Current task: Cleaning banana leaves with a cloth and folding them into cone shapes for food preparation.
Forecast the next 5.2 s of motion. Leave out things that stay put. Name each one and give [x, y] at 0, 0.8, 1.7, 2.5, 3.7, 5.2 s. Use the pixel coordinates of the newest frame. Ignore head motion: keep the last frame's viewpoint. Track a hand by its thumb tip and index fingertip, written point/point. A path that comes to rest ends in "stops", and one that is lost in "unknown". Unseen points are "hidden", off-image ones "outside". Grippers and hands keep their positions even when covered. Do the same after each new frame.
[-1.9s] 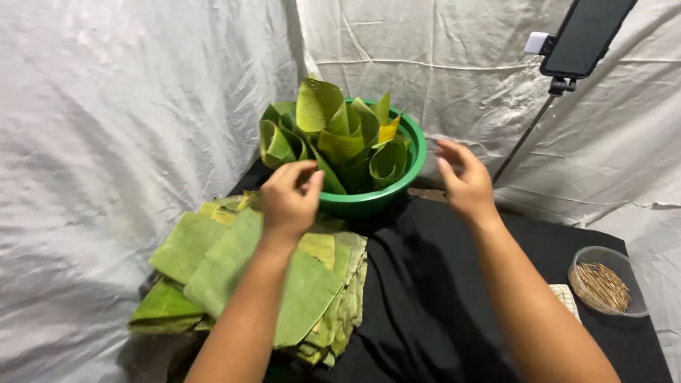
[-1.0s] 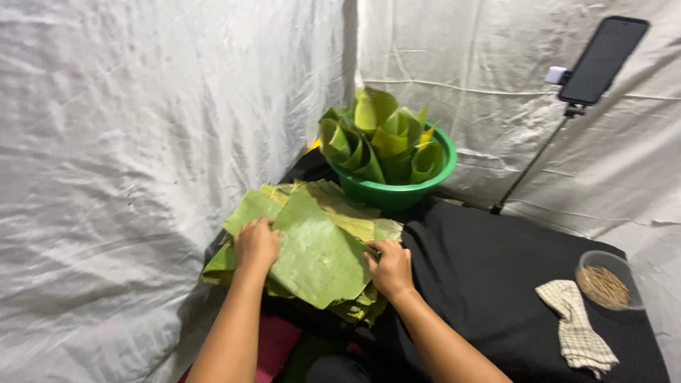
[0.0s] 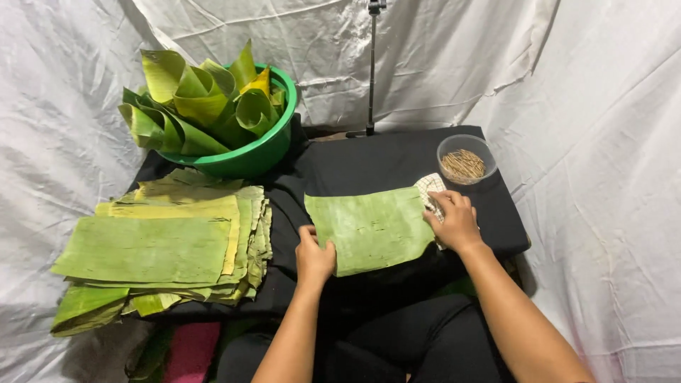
green banana leaf sheet: [371, 229] [388, 226] [374, 232] [381, 231] [395, 228] [384, 229]
white checked cloth: [436, 204] [347, 208] [385, 192] [435, 203] [351, 202] [432, 221]
left hand: [329, 243]/[316, 231] [340, 233]/[337, 237] [340, 236]/[337, 239] [339, 236]/[337, 237] [347, 245]/[337, 231] [352, 242]/[338, 228]
right hand: [423, 214]/[428, 197] [354, 223]/[344, 205] [394, 203]/[369, 182] [443, 205]/[432, 191] [362, 213]/[344, 198] [426, 225]/[425, 213]

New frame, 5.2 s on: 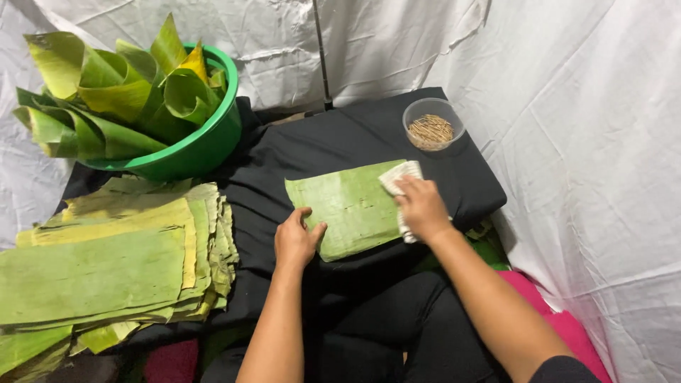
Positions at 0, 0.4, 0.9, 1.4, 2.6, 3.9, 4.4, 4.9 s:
green banana leaf sheet: [354, 209] [370, 209] [357, 206] [354, 206] [360, 207] [351, 202] [360, 198] [359, 195]
white checked cloth: [404, 191] [315, 188] [361, 178] [346, 192] [345, 195] [374, 186] [304, 184] [345, 165]
left hand: [324, 226]/[308, 214] [318, 233]/[306, 216] [319, 227]/[308, 213] [320, 226]/[306, 212] [318, 227]/[305, 214] [395, 185]/[386, 167] [304, 187]/[312, 162] [350, 162]/[354, 143]
right hand: [399, 196]/[396, 184] [335, 197]/[304, 184] [370, 186]/[353, 170] [346, 200]/[332, 189] [354, 199]/[336, 186] [409, 187]/[405, 171] [409, 188]/[399, 175] [404, 190]/[397, 178]

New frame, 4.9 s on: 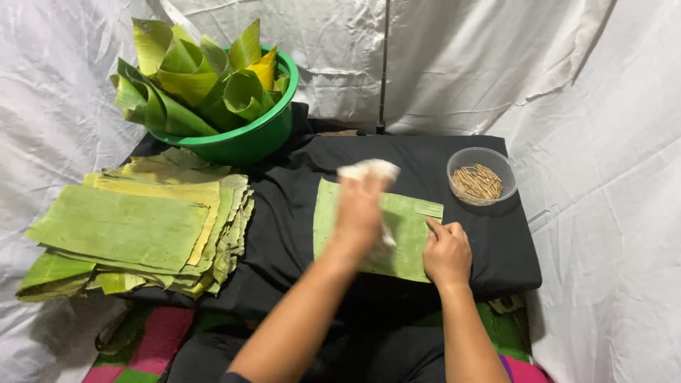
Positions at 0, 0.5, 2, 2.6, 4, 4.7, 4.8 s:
green banana leaf sheet: [383, 229] [378, 230] [365, 229] [378, 232] [369, 225] [377, 231] [378, 230]
white checked cloth: [372, 197] [356, 216] [398, 220] [336, 201] [398, 240] [324, 231] [363, 232]
left hand: [379, 195]/[388, 178] [364, 214]/[362, 198] [397, 225]/[404, 204] [339, 197]/[335, 187] [396, 242]/[405, 227] [317, 218]/[320, 207] [357, 225]/[359, 207]

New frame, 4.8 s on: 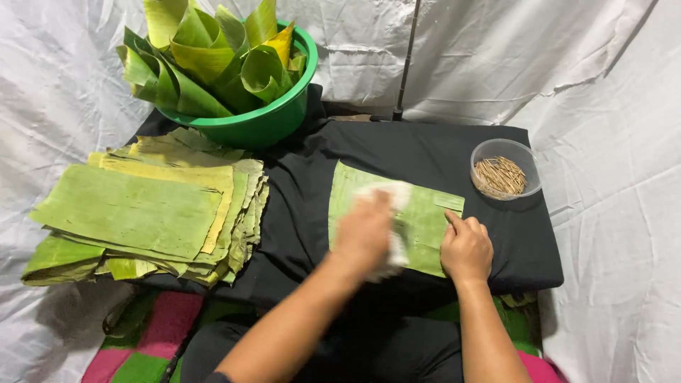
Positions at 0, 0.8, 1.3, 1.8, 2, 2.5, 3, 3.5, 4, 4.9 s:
green banana leaf sheet: [398, 220] [400, 218] [399, 217] [396, 217] [402, 191] [401, 230] [387, 222] [396, 226] [387, 223] [386, 222]
white checked cloth: [385, 223] [361, 181] [400, 226] [312, 218] [312, 218] [307, 213] [426, 231] [340, 216] [428, 240] [436, 219]
left hand: [379, 216]/[381, 196] [361, 155]/[362, 157] [401, 216]/[400, 203] [303, 202]/[310, 190] [301, 202]/[308, 191] [300, 200]/[304, 189] [427, 229]/[437, 216] [343, 211]/[347, 197] [439, 238]/[436, 225] [441, 212]/[445, 207]
right hand: [450, 230]/[447, 216] [452, 229]/[450, 214] [454, 232]/[467, 208] [453, 222]/[456, 223] [489, 200]/[481, 191] [476, 261]/[457, 251] [454, 228]/[465, 203] [448, 226]/[453, 209] [454, 228]/[455, 212] [454, 229]/[456, 219]

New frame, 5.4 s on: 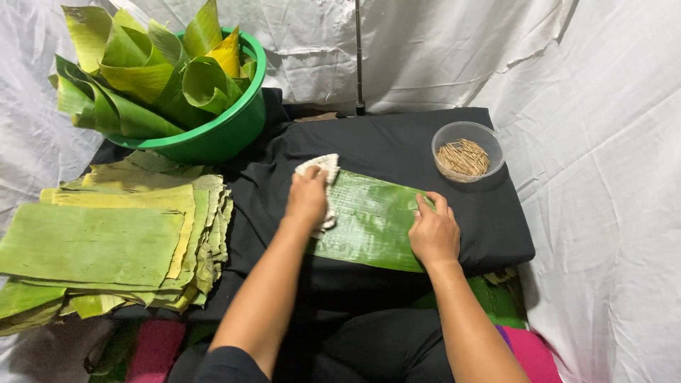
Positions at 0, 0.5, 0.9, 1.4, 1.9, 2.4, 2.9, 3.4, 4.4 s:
green banana leaf sheet: [369, 220] [356, 216] [373, 221] [357, 217] [368, 220] [355, 218] [368, 221] [360, 222] [366, 220]
white checked cloth: [322, 187] [403, 220] [328, 192] [388, 239] [307, 235] [396, 240] [314, 236] [355, 238] [311, 232]
left hand: [322, 184]/[328, 177] [412, 220]/[415, 203] [324, 191]/[333, 176] [409, 240]/[406, 216] [302, 225]/[309, 204] [394, 233]/[402, 216] [308, 224]/[318, 210] [349, 227]/[361, 213] [307, 219]/[315, 208]

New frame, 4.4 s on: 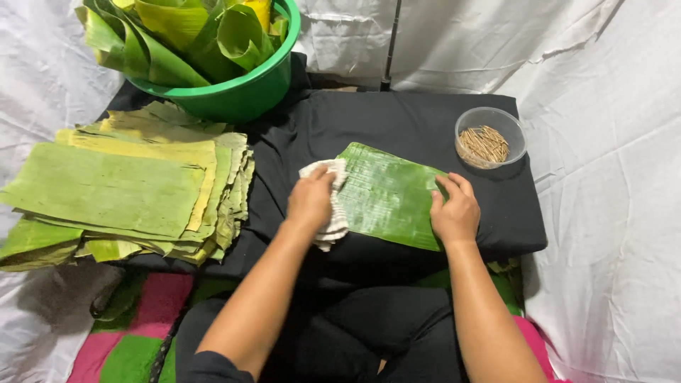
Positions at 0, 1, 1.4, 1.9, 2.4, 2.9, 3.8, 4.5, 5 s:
white checked cloth: [329, 201] [385, 205] [442, 202] [377, 203] [434, 185] [413, 187] [417, 209] [343, 175] [430, 178]
left hand: [326, 188]/[335, 178] [327, 196]/[330, 181] [328, 196]/[329, 179] [332, 201]/[329, 183] [330, 200]/[327, 181] [330, 200]/[327, 181] [329, 199]/[327, 180] [326, 200]/[324, 188] [328, 199]/[326, 181]
right hand: [435, 196]/[438, 179] [353, 207]/[360, 182] [456, 194]/[441, 181] [355, 206]/[354, 184] [433, 184]/[425, 163] [403, 194]/[394, 165] [400, 208]/[402, 187] [324, 185]/[329, 167] [424, 173]/[427, 160]

